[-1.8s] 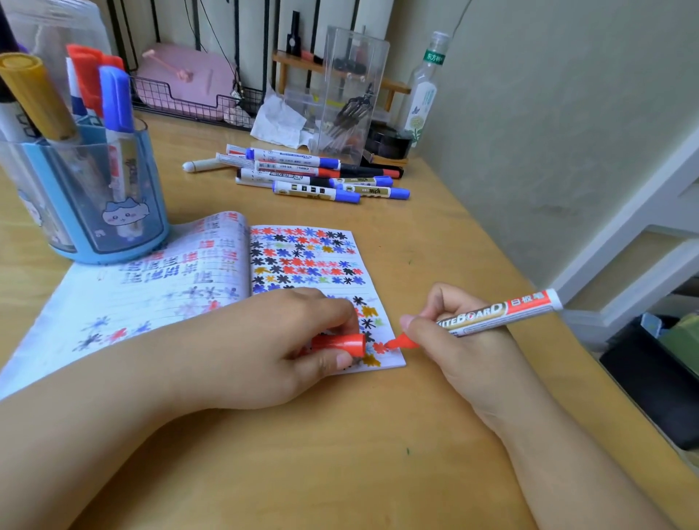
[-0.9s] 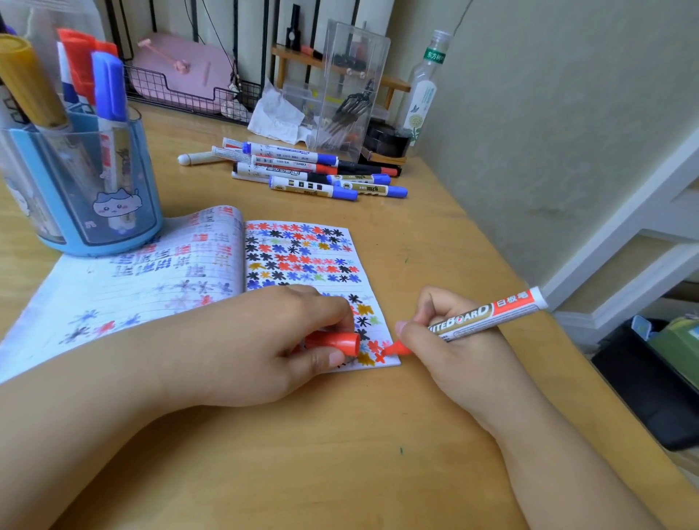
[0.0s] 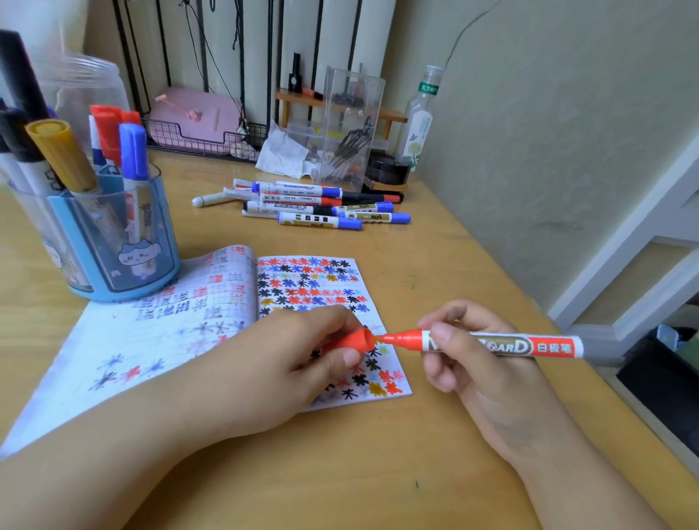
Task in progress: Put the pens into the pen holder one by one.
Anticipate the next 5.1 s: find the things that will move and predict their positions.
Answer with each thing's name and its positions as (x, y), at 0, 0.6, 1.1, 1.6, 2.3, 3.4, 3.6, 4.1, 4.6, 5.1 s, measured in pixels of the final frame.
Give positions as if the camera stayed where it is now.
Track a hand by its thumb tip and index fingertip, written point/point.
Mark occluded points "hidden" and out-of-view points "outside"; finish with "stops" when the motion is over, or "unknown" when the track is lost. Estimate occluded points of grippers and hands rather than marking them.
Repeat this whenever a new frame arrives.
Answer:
red whiteboard marker: (486, 344) (472, 345) (417, 294) (280, 223) (114, 101) (155, 100) (148, 103) (97, 129) (102, 156) (127, 142)
red marker cap: (353, 342) (355, 323) (356, 305) (263, 211) (123, 43) (181, 51) (173, 50) (80, 62) (90, 97) (113, 88)
right hand: (427, 348)/(422, 342) (425, 336)/(450, 356) (402, 332)/(402, 336) (251, 230)/(263, 226) (62, 56)/(93, 84) (123, 62)/(137, 89) (110, 67)/(127, 95) (38, 105)/(70, 117) (67, 128)/(32, 42) (282, 221)/(276, 206)

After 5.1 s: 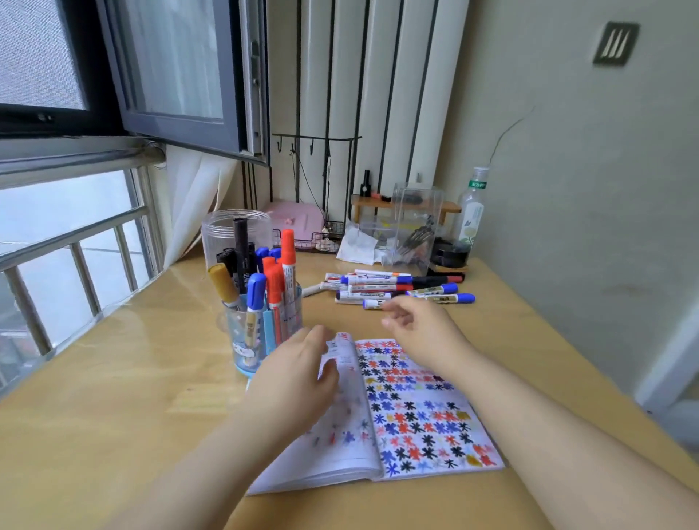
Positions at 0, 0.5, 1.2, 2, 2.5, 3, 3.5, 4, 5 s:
blue marker with gold label: (391, 305) (391, 305) (423, 320) (465, 406) (465, 435) (485, 435) (563, 456) (578, 422) (420, 399)
blue marker cap: (425, 307) (425, 307) (452, 321) (438, 403) (441, 424) (456, 428) (423, 408) (427, 407) (337, 424)
left hand: (333, 348)/(334, 329) (396, 335)/(397, 318) (394, 346)/(393, 335) (445, 410)/(427, 409) (449, 426)/(427, 424) (460, 431)/(437, 432) (441, 420)/(432, 413) (433, 413)/(429, 410) (365, 423)/(338, 425)
right hand: (383, 318)/(375, 306) (433, 314)/(427, 298) (429, 319)/(437, 318) (451, 414)/(448, 410) (448, 438)/(427, 420) (451, 429)/(445, 442) (526, 429)/(505, 385) (521, 396)/(519, 390) (399, 398)/(400, 389)

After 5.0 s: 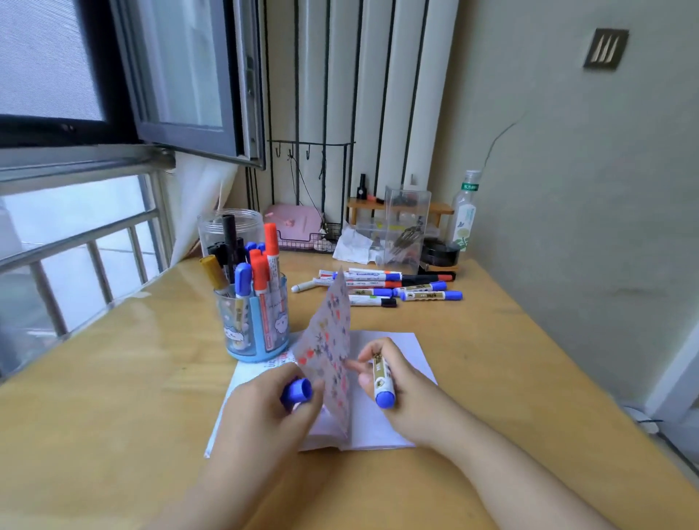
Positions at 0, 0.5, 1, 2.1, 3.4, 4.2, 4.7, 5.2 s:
blue marker with gold label: (381, 377) (371, 393) (417, 417) (375, 307) (373, 311) (385, 297) (369, 295) (354, 300)
blue marker cap: (297, 391) (310, 372) (329, 375) (327, 361) (328, 363) (314, 340) (312, 323) (321, 323)
left hand: (320, 390)/(300, 394) (317, 360)/(311, 364) (334, 363)/(339, 351) (342, 357)/(347, 360) (340, 355)/(357, 349) (332, 334)/(326, 345) (318, 324)/(309, 333) (331, 328)/(324, 338)
right hand: (362, 376)/(361, 366) (364, 398)/(345, 381) (403, 414)/(399, 409) (349, 309)/(358, 321) (349, 314)/(361, 324) (353, 293)/(365, 301) (354, 290)/(361, 301) (339, 295)/(347, 308)

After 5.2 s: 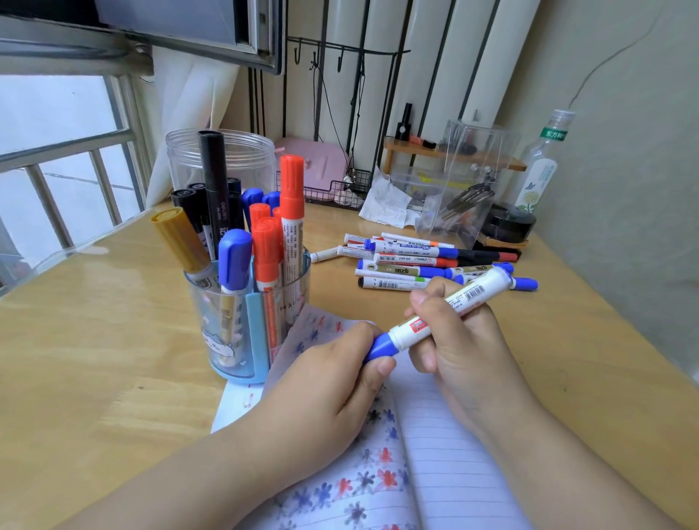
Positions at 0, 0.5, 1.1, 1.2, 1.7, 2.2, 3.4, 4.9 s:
blue marker with gold label: (442, 311) (425, 297) (419, 347) (420, 369) (334, 379) (311, 380) (278, 223) (256, 307)
blue marker cap: (380, 349) (375, 335) (381, 366) (416, 376) (330, 424) (309, 422) (318, 172) (258, 263)
blue pen holder: (251, 322) (251, 322) (251, 322) (251, 322) (246, 322) (217, 327) (243, 333) (232, 328)
left hand: (401, 362)/(385, 376) (397, 343)/(374, 361) (394, 371)/(370, 378) (368, 388)/(347, 364) (279, 319)/(164, 258) (263, 316)/(196, 273) (219, 314)/(152, 258) (278, 338)/(250, 347)
right hand: (410, 297)/(427, 323) (392, 271)/(403, 311) (396, 374)/(389, 338) (422, 370)/(402, 336) (297, 438)/(290, 393) (287, 424)/(271, 402) (232, 189)/(279, 237) (307, 265)/(290, 232)

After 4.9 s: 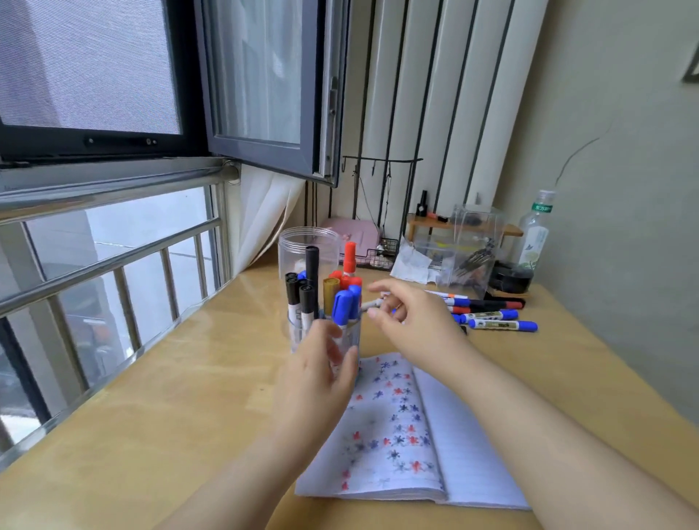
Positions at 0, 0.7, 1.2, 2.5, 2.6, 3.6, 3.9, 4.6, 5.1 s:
white marker with black ends: (433, 326) (433, 326) (468, 324) (590, 450) (555, 434) (467, 341) (465, 341) (461, 343) (471, 342)
black marker cap: hidden hidden (444, 353) (408, 403) (417, 394) (434, 385) (433, 384) (433, 385) (431, 377)
left hand: (357, 347)/(346, 349) (419, 350)/(420, 341) (456, 354)/(445, 347) (424, 408)/(400, 423) (428, 394)/(413, 409) (437, 384)/(434, 379) (435, 388)/(436, 373) (435, 387)/(437, 375) (437, 375)/(436, 375)
right hand: (369, 308)/(360, 291) (450, 324)/(440, 313) (450, 337)/(448, 339) (544, 404)/(547, 439) (523, 394)/(500, 389) (431, 345)/(442, 348) (433, 343)/(449, 351) (432, 349)/(447, 354) (437, 339)/(453, 350)

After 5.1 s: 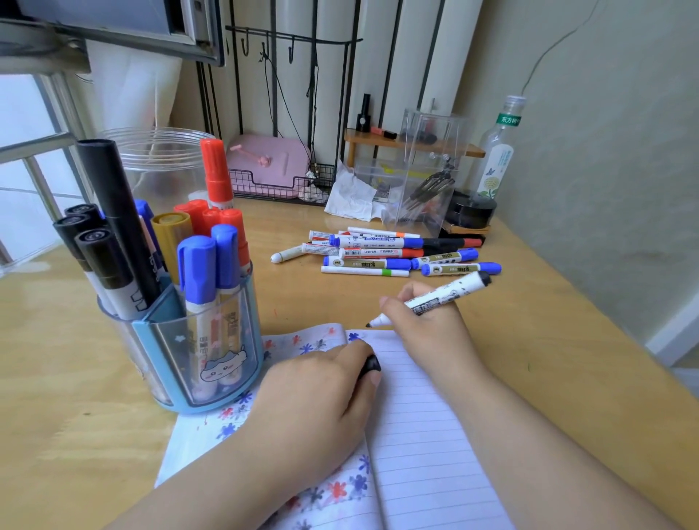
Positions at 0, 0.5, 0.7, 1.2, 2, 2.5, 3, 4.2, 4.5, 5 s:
white marker with black ends: (429, 301) (436, 291) (415, 296) (424, 292) outside hidden hidden hidden hidden hidden
black marker cap: (370, 365) (350, 333) (351, 335) (356, 339) outside outside hidden hidden hidden hidden
slim blue and white marker: (376, 242) (376, 242) (376, 242) (376, 242) (376, 242) (376, 242) (376, 242) (376, 242) (376, 242) (402, 247)
left hand: (379, 369)/(378, 356) (362, 348)/(359, 357) (366, 340)/(358, 361) (373, 349)/(361, 373) unknown
right hand: (381, 298)/(403, 315) (385, 289)/(414, 306) (366, 296)/(397, 315) (367, 294)/(397, 321) unknown

